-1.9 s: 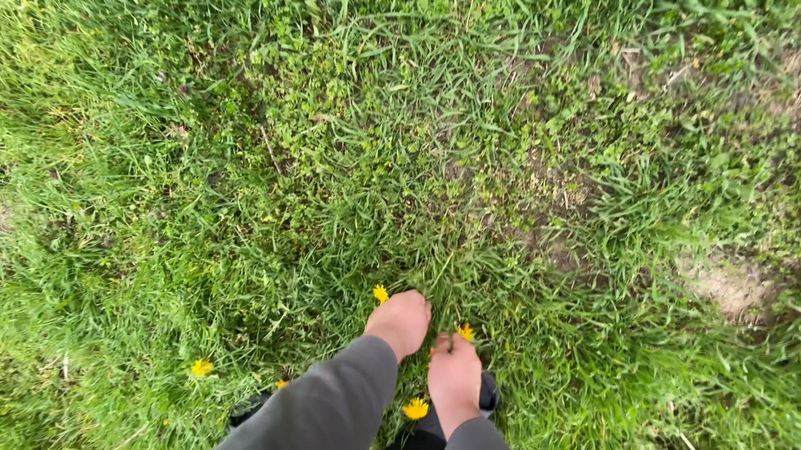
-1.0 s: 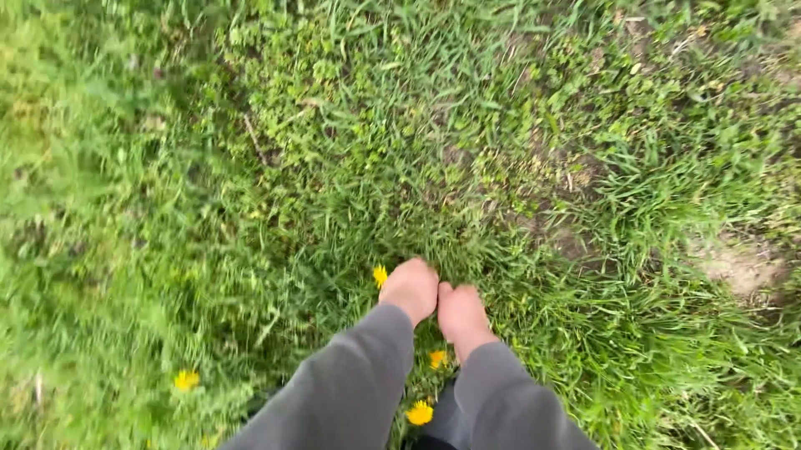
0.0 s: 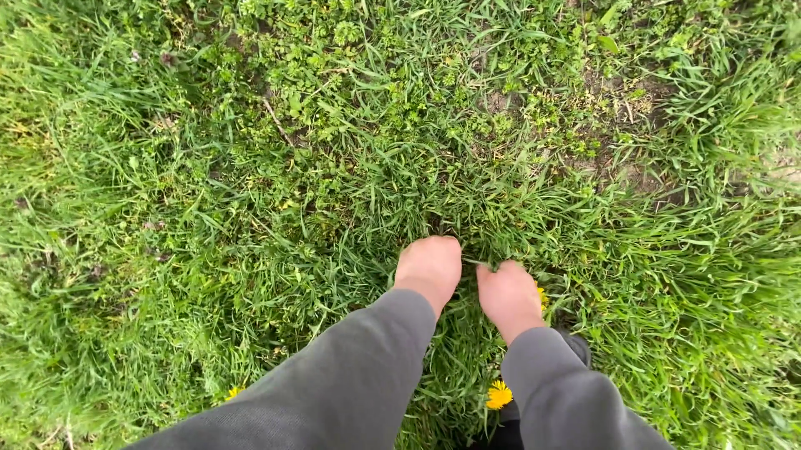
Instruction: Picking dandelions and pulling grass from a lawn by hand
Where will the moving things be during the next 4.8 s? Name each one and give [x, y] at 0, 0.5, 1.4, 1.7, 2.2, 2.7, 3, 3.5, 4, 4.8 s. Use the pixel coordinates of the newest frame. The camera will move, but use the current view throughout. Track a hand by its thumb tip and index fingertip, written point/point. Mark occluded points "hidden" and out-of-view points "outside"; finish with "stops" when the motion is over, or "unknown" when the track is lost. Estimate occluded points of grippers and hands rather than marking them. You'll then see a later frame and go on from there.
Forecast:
bunch of pulled grass: [498, 252] [474, 320] [376, 327] [355, 283] [416, 354] [406, 305] [447, 299] [483, 346] [487, 287] [496, 384]
yellow dandelion flower: hidden hidden hidden hidden [346, 314] hidden hidden hidden hidden [503, 379]
left hand: [440, 262]/[445, 265] [443, 311]/[432, 331] [333, 297]/[338, 315] [362, 378]/[364, 393] [344, 281]/[353, 293] [355, 303]/[354, 308] [348, 312]/[361, 319] [428, 297]/[426, 312] [456, 287]/[453, 277] [453, 302]/[437, 280]
right hand: [482, 266]/[496, 283] [464, 341]/[461, 361] [371, 344]/[361, 353] [344, 265]/[352, 275] [408, 358]/[396, 383] [412, 285]/[418, 303] [442, 318]/[454, 330] [499, 350]/[494, 362] [481, 310]/[489, 314] [487, 386]/[490, 398]

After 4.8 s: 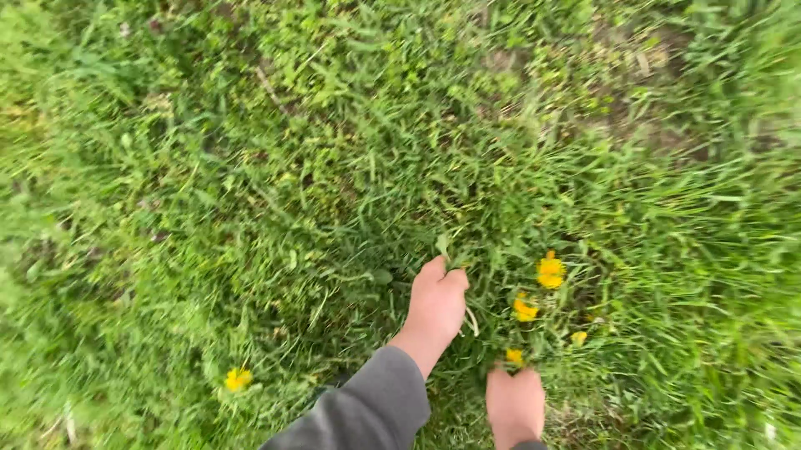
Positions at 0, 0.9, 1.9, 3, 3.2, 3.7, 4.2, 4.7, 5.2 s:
bunch of pulled grass: [507, 365] [531, 387] [659, 392] [490, 427] [404, 431] [300, 336] [252, 405] [144, 344] [144, 131]
yellow dandelion flower: [514, 357] [542, 392] [682, 386] [524, 417] [443, 410] [299, 323] [288, 410] [128, 311] [106, 18]
yellow dandelion flower: [238, 379] [238, 379] [238, 379] [238, 379] [238, 379] [238, 379] [170, 397] [59, 426] [38, 140]
left hand: [458, 274]/[441, 255] [492, 328]/[474, 305] [663, 361]/[614, 352] [509, 427]/[484, 438] [391, 434]/[387, 431] [235, 319]/[239, 336] [78, 437]/[159, 426] outside/[1, 348] outside
right hand: [498, 367]/[501, 381] [532, 408]/[558, 376] [676, 395]/[661, 390] [517, 423]/[508, 424] [432, 418]/[444, 407] [277, 330]/[321, 321] [235, 390]/[281, 377] [60, 324]/[158, 316] outside/[174, 64]

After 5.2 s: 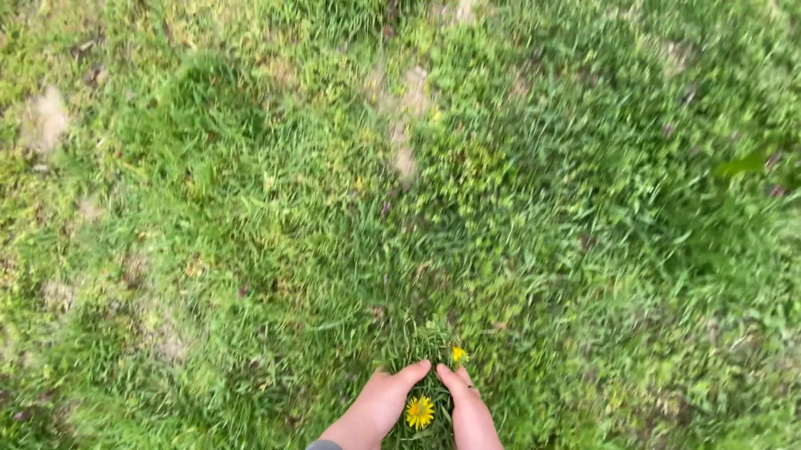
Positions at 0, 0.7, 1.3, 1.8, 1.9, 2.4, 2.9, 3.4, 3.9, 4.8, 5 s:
bunch of pulled grass: [429, 381] [446, 256] [490, 179] [494, 91] [481, 67] outside outside outside stops
yellow dandelion flower: [459, 354] hidden hidden [463, 227] stops
yellow dandelion flower: [419, 411] [451, 262] [496, 183] [504, 50] [488, 25] outside outside outside stops
left hand: [433, 362]/[407, 375] [475, 173]/[478, 192] [549, 75]/[532, 107] outside/[495, 14] outside/[465, 32] outside outside outside outside [380, 282]/[385, 285] [326, 319]/[327, 322]
right hand: [446, 362]/[468, 367] [478, 231]/[470, 238] [527, 158]/[524, 179] outside/[557, 0] outside outside outside outside [391, 43]/[394, 31] [356, 325]/[394, 293] [308, 386]/[356, 339]

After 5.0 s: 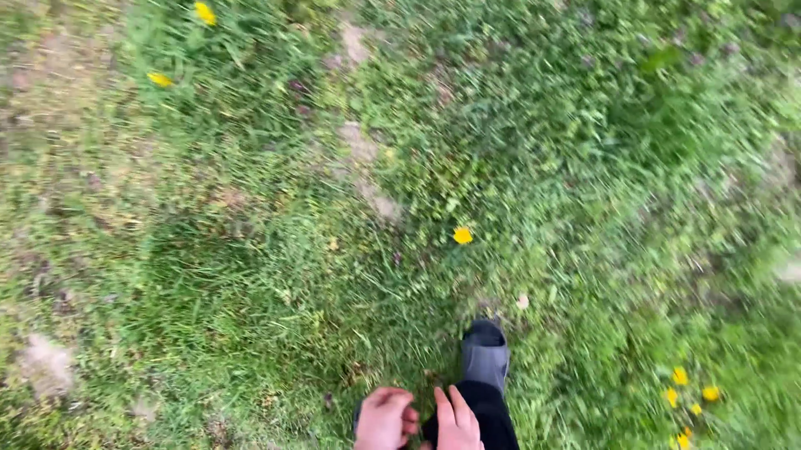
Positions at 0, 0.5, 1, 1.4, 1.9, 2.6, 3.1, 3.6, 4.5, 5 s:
handful of green grass: hidden hidden hidden hidden hidden outside [607, 443] outside outside outside
left hand: [409, 396]/[412, 398] [421, 445]/[427, 447] outside outside [618, 438]/[619, 441] [628, 431]/[606, 441] [615, 445]/outside outside outside outside
right hand: outside/[437, 388] outside outside outside [619, 409]/[629, 429] outside outside outside outside outside

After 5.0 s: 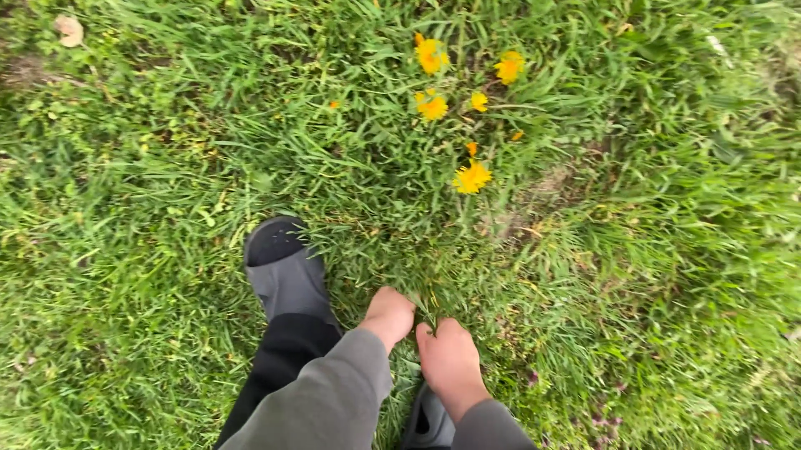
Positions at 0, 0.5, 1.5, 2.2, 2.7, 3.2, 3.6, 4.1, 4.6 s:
handful of green grass: [434, 319] [415, 280] [437, 333] [447, 301] [433, 244] [452, 244] [426, 151] [521, 148] [522, 222]
left hand: [403, 308]/[406, 318] [403, 321]/[398, 349] [394, 322]/[399, 344] [400, 284]/[408, 299] [395, 249]/[387, 266] [380, 196]/[376, 203] [395, 132]/[389, 169] [430, 160]/[421, 167] [436, 291]/[439, 258]
right hand: [427, 329]/[433, 347] [413, 264]/[435, 295] [438, 334]/[439, 354] [448, 309]/[472, 308] [432, 260]/[433, 275] [457, 242]/[465, 230] [441, 168]/[434, 179] [541, 146]/[521, 135] [573, 236]/[511, 216]

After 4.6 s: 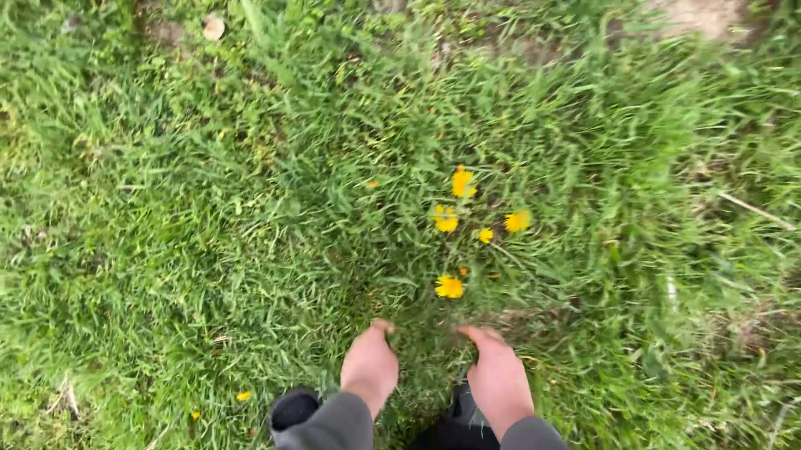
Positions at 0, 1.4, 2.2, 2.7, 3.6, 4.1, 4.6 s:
handful of green grass: [461, 340] [336, 344] [435, 337] [458, 278] [509, 269] [575, 330] hidden
left hand: [371, 356]/[389, 329] [306, 378]/[295, 395] [359, 326]/[364, 331] [432, 270]/[421, 281] [492, 287]/[466, 310] [573, 312]/[588, 333] [531, 293]/[495, 291]
right hand: [489, 373]/[457, 329] [341, 341]/[349, 347] [419, 326]/[439, 332] [444, 277]/[466, 297] [520, 262]/[516, 274] [559, 337]/[552, 344] [660, 353]/[692, 326]

